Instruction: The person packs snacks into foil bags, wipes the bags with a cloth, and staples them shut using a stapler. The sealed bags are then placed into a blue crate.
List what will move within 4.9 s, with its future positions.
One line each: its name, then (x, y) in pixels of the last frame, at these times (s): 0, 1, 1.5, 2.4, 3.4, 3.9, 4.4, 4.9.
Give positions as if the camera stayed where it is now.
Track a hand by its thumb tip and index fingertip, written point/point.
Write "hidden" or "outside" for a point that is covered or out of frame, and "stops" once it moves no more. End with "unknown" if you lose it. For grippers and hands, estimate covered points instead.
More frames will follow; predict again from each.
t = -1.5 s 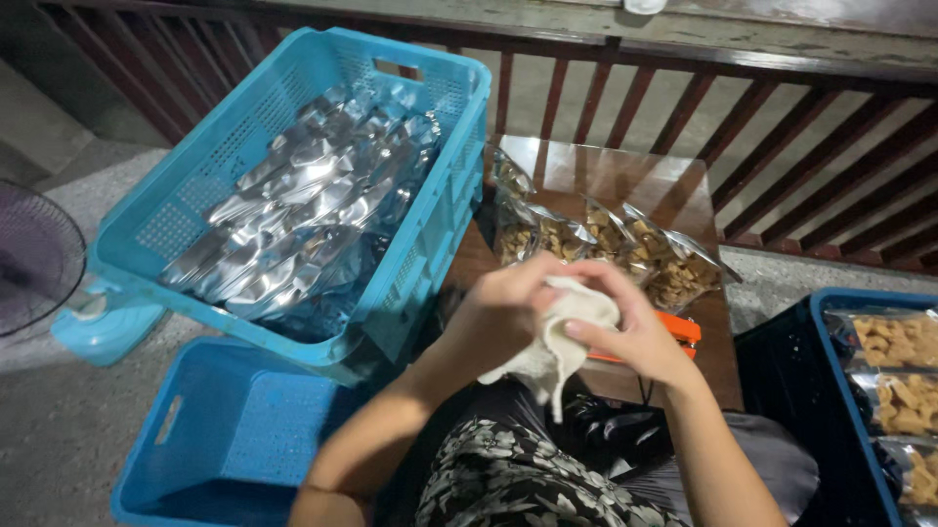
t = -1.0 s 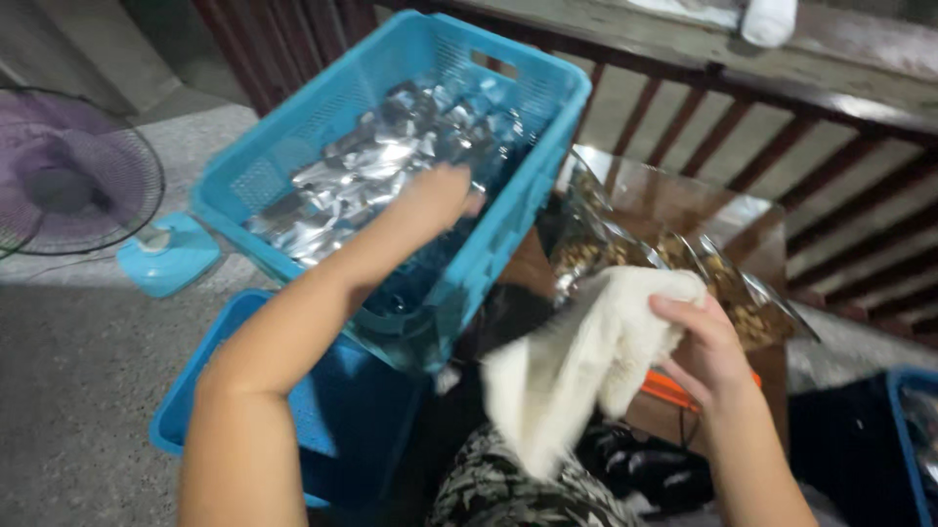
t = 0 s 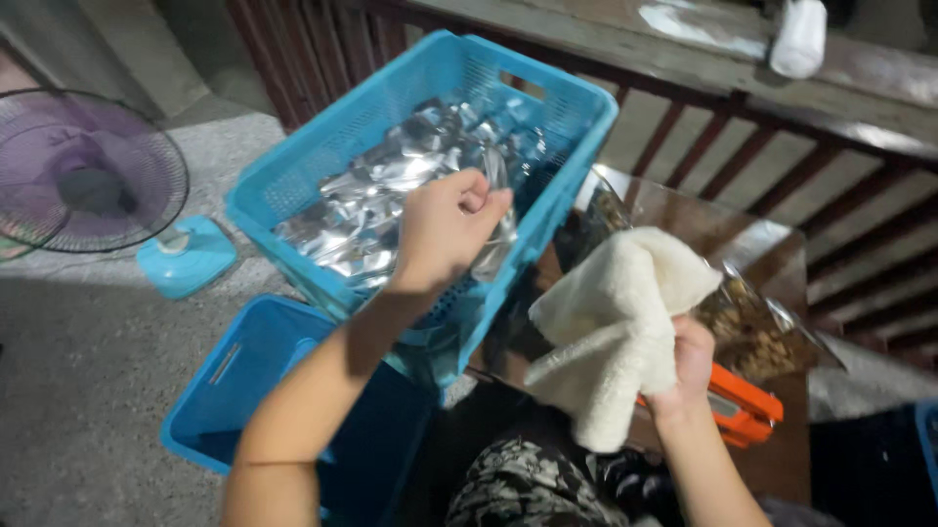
white cloth: (623, 325) (715, 470) (737, 468) (726, 446) (731, 445) (775, 449) (723, 463) (728, 456)
foil snack bag with clear front: (491, 227) (649, 461) (657, 468) (655, 479) (659, 453) (668, 430) (650, 453) (666, 456)
left hand: (504, 201)/(487, 211) (734, 379)/(726, 380) (717, 391)/(708, 384) (698, 393)/(715, 393) (714, 378)/(742, 381) (698, 363)/(705, 358) (708, 396)/(722, 395) (738, 426)/(736, 403)
right hand: (668, 320)/(639, 275) (730, 444)/(739, 414) (742, 457)/(750, 435) (730, 444)/(724, 412) (744, 460)/(752, 414) (812, 450)/(804, 406) (736, 423)/(741, 389) (745, 438)/(760, 411)

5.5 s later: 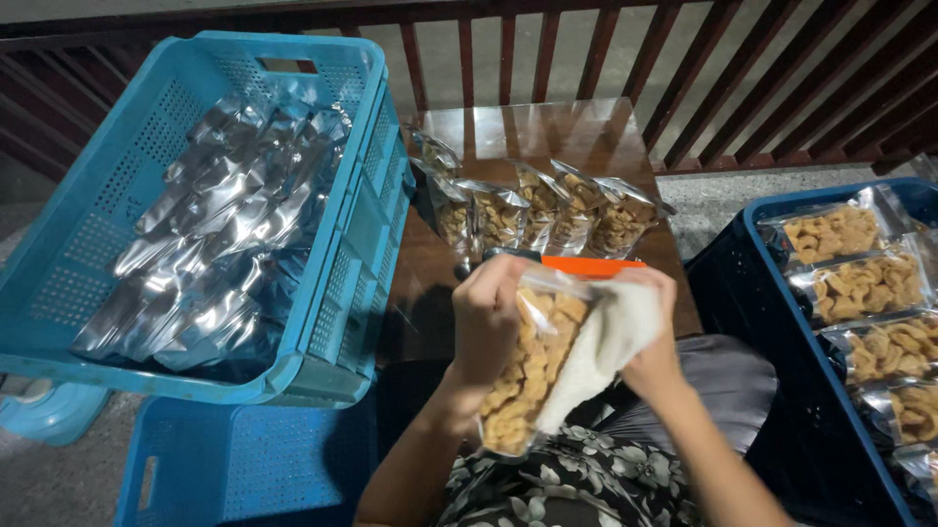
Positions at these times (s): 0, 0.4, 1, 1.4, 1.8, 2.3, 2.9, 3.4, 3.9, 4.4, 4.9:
white cloth: (608, 344) (578, 375) (558, 338) (581, 316) (532, 371) (571, 353) (559, 366) (610, 343) (591, 275) (576, 282) (575, 289)
foil snack bag with clear front: (531, 363) (546, 317) (539, 319) (532, 286) (500, 263) (533, 253) (538, 316) (495, 236) (547, 212) (513, 231) (504, 224)
left hand: (510, 264)/(521, 268) (496, 218)/(487, 204) (525, 309)/(555, 267) (497, 303)/(543, 276) (467, 256)/(492, 247) (474, 244)/(474, 220) (536, 326)/(526, 266) (437, 199)/(471, 172) (554, 201)/(577, 158) (497, 220)/(491, 208) (500, 216)/(474, 189)
right hand: (603, 320)/(616, 290) (556, 331)/(545, 313) (533, 314)/(551, 238) (535, 290)/(579, 224) (525, 363)/(568, 287) (563, 360)/(598, 312) (528, 337)/(556, 267) (606, 348)/(628, 267) (569, 227)/(573, 194) (538, 237)/(537, 230) (531, 226)/(533, 216)

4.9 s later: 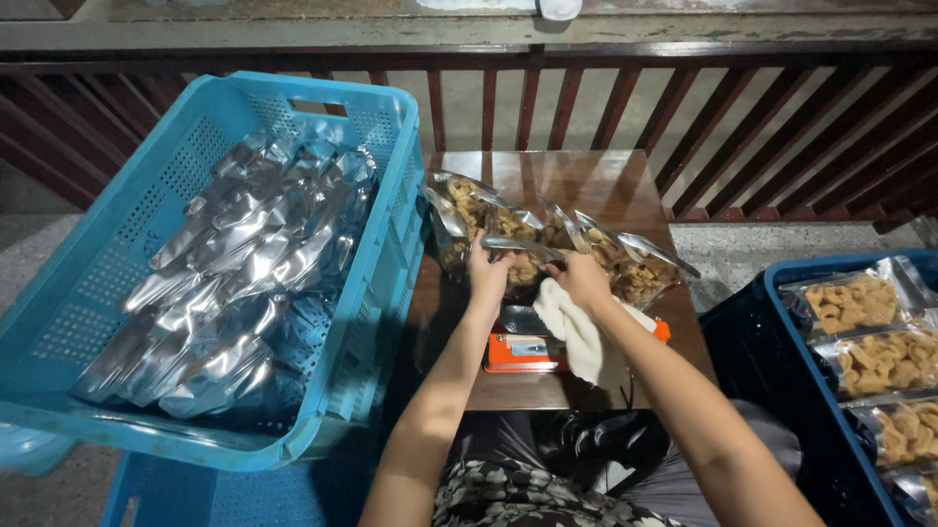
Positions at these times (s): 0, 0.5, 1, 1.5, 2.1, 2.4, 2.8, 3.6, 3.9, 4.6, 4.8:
white cloth: (586, 334) (574, 324) (547, 380) (533, 311) (498, 304) (490, 290) (616, 302) (615, 440) (613, 436) (660, 416) (661, 414)
foil snack bag with clear front: hidden hidden hidden hidden (317, 281) (329, 224) (433, 281) (557, 402) (552, 397) (558, 437) (557, 442)
left hand: (513, 256)/(487, 228) (522, 279)/(520, 276) (532, 305)/(516, 297) (345, 229)/(330, 196) (313, 259)/(314, 257) (327, 171)/(332, 195) (547, 279)/(510, 279) (548, 341)/(559, 333) (541, 332)/(544, 321) (556, 334)/(559, 331) (568, 344)/(563, 330)
right hand: (544, 269)/(546, 258) (562, 268)/(564, 268) (567, 303)/(549, 283) (527, 269)/(516, 249) (489, 253)/(479, 236) (484, 248)/(474, 231) (578, 282)/(569, 264) (618, 385)/(613, 370) (615, 390)/(611, 378) (641, 375)/(647, 357) (615, 407)/(625, 356)

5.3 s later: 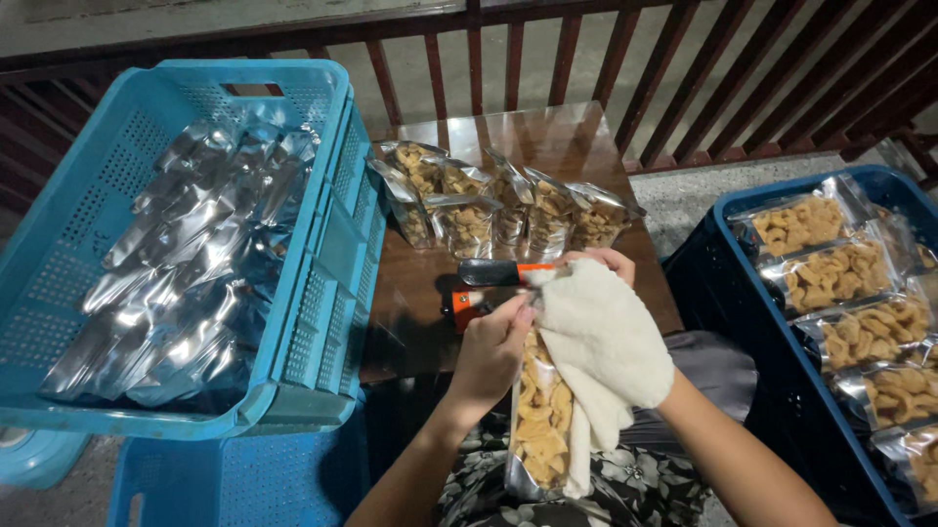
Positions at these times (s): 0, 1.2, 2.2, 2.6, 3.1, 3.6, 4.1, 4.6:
white cloth: (601, 348) (621, 367) (584, 354) (572, 357) (574, 329) (604, 314) (578, 340) (572, 279)
foil snack bag with clear front: (541, 407) (546, 401) (521, 405) (514, 400) (532, 402) (530, 366) (533, 290) (530, 261)
left hand: (528, 307)/(534, 296) (522, 308)/(537, 297) (547, 314)/(552, 309) (539, 299)/(539, 304) (547, 305)/(549, 308) (515, 267)/(522, 277) (473, 199)/(461, 179) (522, 287)/(528, 257)
right hand: (553, 337)/(558, 276) (580, 338)/(575, 297) (573, 368)/(552, 308) (565, 336)/(559, 296) (574, 345)/(578, 310) (589, 316)/(589, 284) (547, 334)/(541, 321) (528, 300)/(537, 274)

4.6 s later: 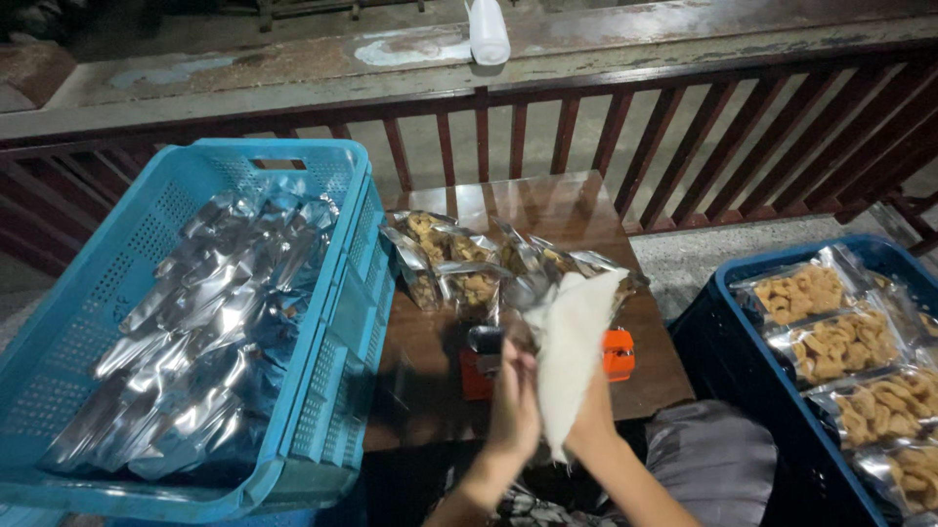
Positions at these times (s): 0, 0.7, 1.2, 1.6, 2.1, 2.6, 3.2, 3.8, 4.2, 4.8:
white cloth: (572, 348) (541, 326) (547, 375) (562, 340) (551, 427) (565, 404) (563, 402) (565, 446) (597, 450) (592, 453)
foil snack bag with clear front: (531, 329) (497, 311) (509, 301) (516, 299) (519, 319) (519, 327) (540, 349) (524, 318) (517, 301) (530, 306)
left hand: (524, 356)/(529, 324) (481, 364)/(493, 322) (476, 326)/(494, 302) (521, 341)/(525, 311) (468, 300)/(496, 276) (531, 330)/(493, 278) (525, 339)/(531, 307) (507, 265)/(507, 258) (528, 277)/(538, 267) (541, 317)/(536, 288)
right hand: (529, 368)/(537, 342) (514, 350)/(526, 307) (513, 387)/(516, 354) (527, 350)/(532, 338) (578, 373)/(569, 350) (547, 412)/(558, 363) (546, 415)/(551, 372) (585, 398)/(563, 390) (614, 404)/(588, 397) (609, 415)/(583, 409)

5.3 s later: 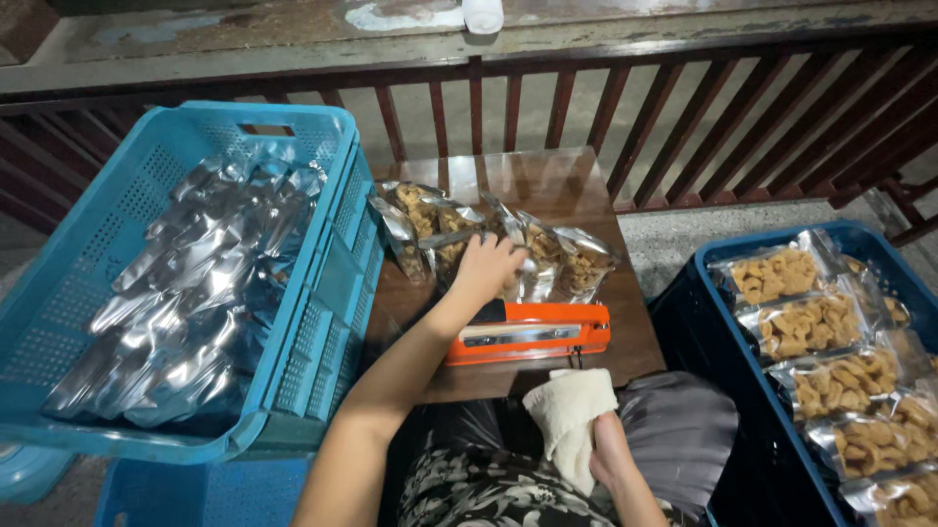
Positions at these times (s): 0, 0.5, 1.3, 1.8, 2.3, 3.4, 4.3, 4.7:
white cloth: (570, 417) (587, 405) (564, 381) (546, 380) (539, 396) (569, 407) (583, 411) (596, 379)
foil snack bag with clear front: (516, 275) (493, 277) stops
foil snack bag with clear front: hidden hidden (278, 229) (286, 227) (291, 226) (176, 212) (507, 429) (503, 437)
left hand: (507, 274)/(521, 256) (434, 248)/(431, 233) (294, 246)/(257, 230) (295, 251)/(281, 254) (295, 254)/(281, 253) (196, 259)/(181, 260) (515, 339)/(505, 355) (520, 351)/(513, 347)
right hand: (591, 390)/(566, 383) (603, 401)/(593, 382) (576, 384)/(569, 369) (536, 370)/(530, 360) (529, 366)/(512, 361) (578, 429)/(573, 411) (579, 390)/(572, 360) (571, 404)/(580, 360)

